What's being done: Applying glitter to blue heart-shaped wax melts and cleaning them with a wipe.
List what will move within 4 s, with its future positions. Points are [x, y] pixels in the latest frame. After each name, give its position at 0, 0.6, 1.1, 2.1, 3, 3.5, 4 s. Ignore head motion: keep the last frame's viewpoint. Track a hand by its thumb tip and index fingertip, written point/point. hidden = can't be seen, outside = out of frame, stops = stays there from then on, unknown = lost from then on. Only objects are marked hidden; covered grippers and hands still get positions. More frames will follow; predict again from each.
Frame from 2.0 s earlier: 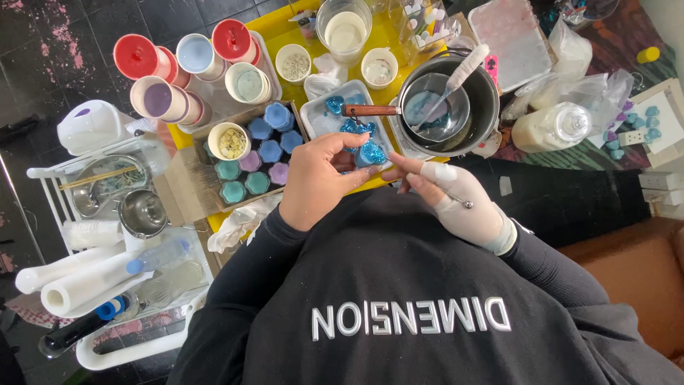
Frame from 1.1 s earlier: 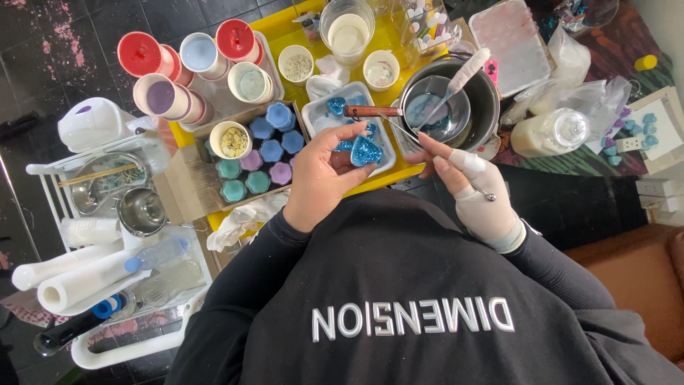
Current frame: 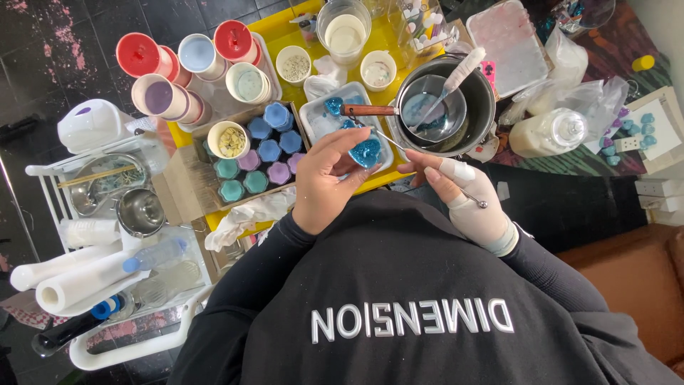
long thin metal spoon with ball end: [419, 160] [414, 175] [418, 164] [408, 171] [415, 172] [416, 163] [421, 161]
left hand: [373, 166]/[367, 128] [373, 168]/[356, 146] [374, 169]/[360, 147] [375, 166]/[358, 143] [367, 170]/[372, 137] [367, 166]/[368, 133] [372, 164]/[366, 134]
right hand: [430, 173]/[410, 153] [424, 198]/[401, 169] [426, 185]/[404, 155] [414, 189]/[390, 171] [415, 186]/[391, 169] [417, 182]/[394, 163] [423, 175]/[402, 151]

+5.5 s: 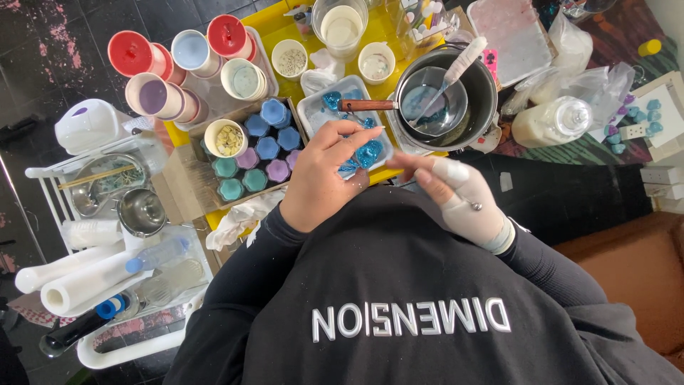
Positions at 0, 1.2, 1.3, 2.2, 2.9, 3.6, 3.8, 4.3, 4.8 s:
blue glitter heart wax melt: [369, 153] [371, 155] [371, 157] [373, 155] [376, 162] [376, 163] [376, 160] [373, 164] [364, 171]
long thin metal spoon with ball end: [419, 167] [419, 164] [417, 172] [423, 171] [417, 176] [419, 177] [441, 154] [449, 151] [430, 145]
left hand: [364, 174]/[378, 130] [365, 174]/[379, 128] [366, 175]/[379, 125] [363, 170]/[374, 136] [364, 176]/[381, 140] [360, 178]/[381, 141] [362, 179]/[381, 144] [387, 187]/[377, 143] [381, 186]/[374, 155]
right hand: [414, 182]/[393, 167] [420, 170]/[400, 150] [411, 183]/[390, 166] [429, 173]/[410, 154] [417, 180]/[399, 161] [419, 176]/[401, 155] [434, 169]/[415, 143] [451, 157]/[434, 135] [436, 156]/[417, 137]

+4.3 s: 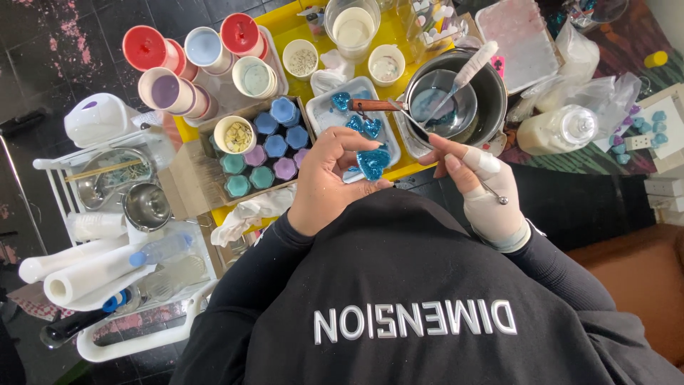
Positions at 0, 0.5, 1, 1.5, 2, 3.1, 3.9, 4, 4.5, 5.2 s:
blue glitter heart wax melt: [373, 164] [364, 171] [364, 162] [360, 149] [366, 149] [372, 154] [318, 146] [310, 150] [301, 175] [288, 179]
long thin metal spoon with ball end: [449, 153] [430, 146] [433, 145] [424, 158] [433, 158] [433, 173] [417, 177] [401, 176] [376, 138] [376, 122]
left hand: [386, 187]/[378, 143] [380, 186]/[375, 155] [373, 179]/[365, 121] [380, 173]/[360, 123] [373, 171]/[347, 116] [374, 167]/[360, 143] [338, 160]/[314, 124] [330, 162]/[307, 130] [318, 186]/[297, 164] [303, 189]/[288, 167]
right hand: [451, 159]/[434, 137] [436, 158]/[418, 138] [440, 157]/[421, 139] [433, 176]/[411, 157] [443, 172]/[421, 155] [445, 177]/[419, 158] [418, 183]/[401, 175] [402, 193]/[388, 181] [363, 136]/[356, 123] [363, 117]/[363, 116]

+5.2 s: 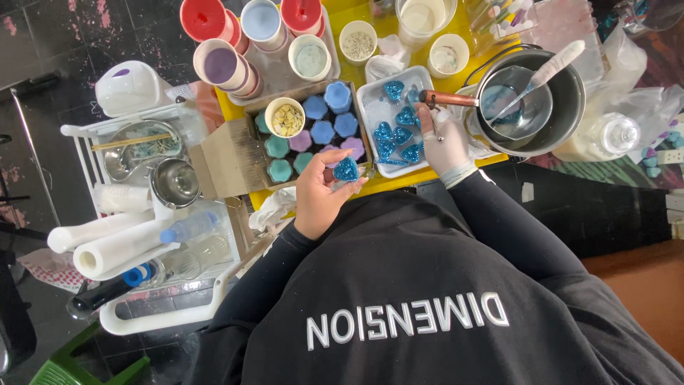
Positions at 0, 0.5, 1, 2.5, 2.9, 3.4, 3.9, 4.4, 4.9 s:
blue glitter heart wax melt: [345, 169] [370, 153] [398, 120] [401, 117] [399, 116] [387, 108] [373, 109] stops
long thin metal spoon with ball end: [432, 118] [431, 131] [445, 152] [425, 158] [427, 157] [479, 159] [499, 163] [508, 176] [436, 148]
left hand: [359, 180]/[347, 156] [384, 164]/[372, 139] [406, 134]/[402, 104] [409, 130]/[408, 107] [409, 129]/[408, 106] [392, 125]/[383, 90] [376, 123]/[377, 97] [363, 103]/[362, 98] [362, 106]/[360, 105]
right hand: [421, 110]/[417, 109] [422, 137]/[415, 130] [443, 171]/[435, 150] [424, 186]/[419, 165] [429, 187]/[422, 166] [489, 171]/[471, 166] [519, 174]/[490, 172] [531, 184]/[502, 185] [433, 155]/[420, 142]

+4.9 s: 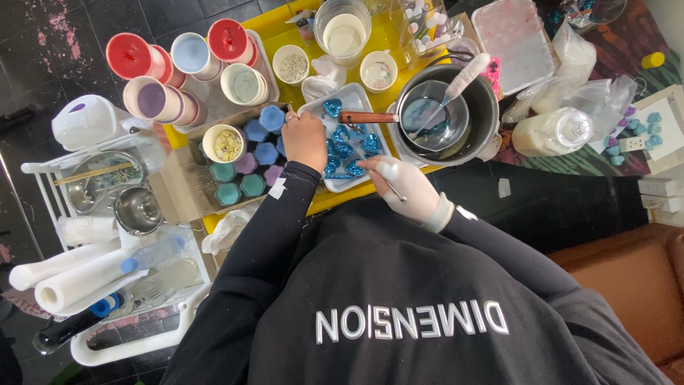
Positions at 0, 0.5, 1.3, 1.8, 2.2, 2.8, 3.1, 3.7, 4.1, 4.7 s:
long thin metal spoon with ball end: [374, 170] [357, 153] [350, 148] [350, 143] [350, 141] [347, 138] [351, 142] [346, 136] [350, 140] [348, 134]
left hand: [315, 129]/[314, 128] [317, 155]/[321, 137] [323, 159]/[322, 165] [320, 161]/[318, 159] stops
right hand: [372, 176]/[359, 165] [351, 154]/[347, 149] [343, 152]/[339, 147] [344, 144]/[338, 141] [344, 140]/[339, 139] [342, 138]/[336, 136] [344, 141]/[337, 137] [339, 135]/[333, 133] [345, 139]/[338, 137] [341, 132]/[333, 129]

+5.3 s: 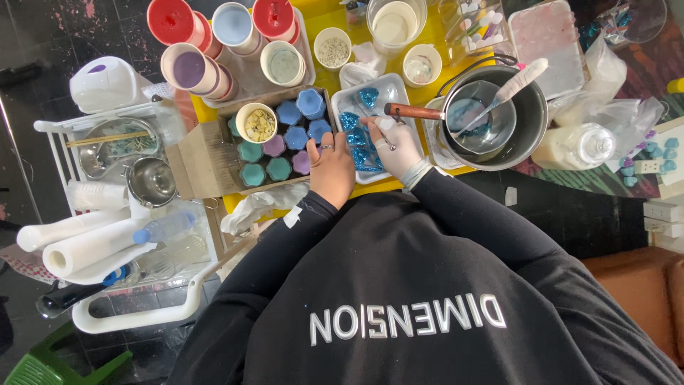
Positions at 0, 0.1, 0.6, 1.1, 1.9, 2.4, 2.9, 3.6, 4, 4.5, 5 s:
long thin metal spoon with ball end: [376, 128] [375, 129] [375, 128] [382, 141] [442, 184] [527, 202] [526, 209] [566, 205] [562, 183] [594, 195] [567, 222]
left hand: [344, 156]/[341, 149] [344, 157]/[341, 149] [344, 159]/[342, 153] [344, 157]/[342, 152] [344, 156]/[343, 149] [347, 153]/[344, 152] [347, 155]/[343, 154] [347, 158]/[344, 151] [345, 157]/[343, 150] [371, 137]/[371, 122] [374, 135]/[379, 132]
right hand: [371, 125]/[364, 122] [369, 126]/[362, 122] [365, 128]/[358, 121] [374, 137]/[367, 132] [440, 191]/[422, 175] [528, 223]/[518, 203] [531, 229]/[514, 215] [554, 216]/[539, 210] [585, 183]/[562, 191] [621, 203]/[590, 202] [623, 233]/[570, 230]

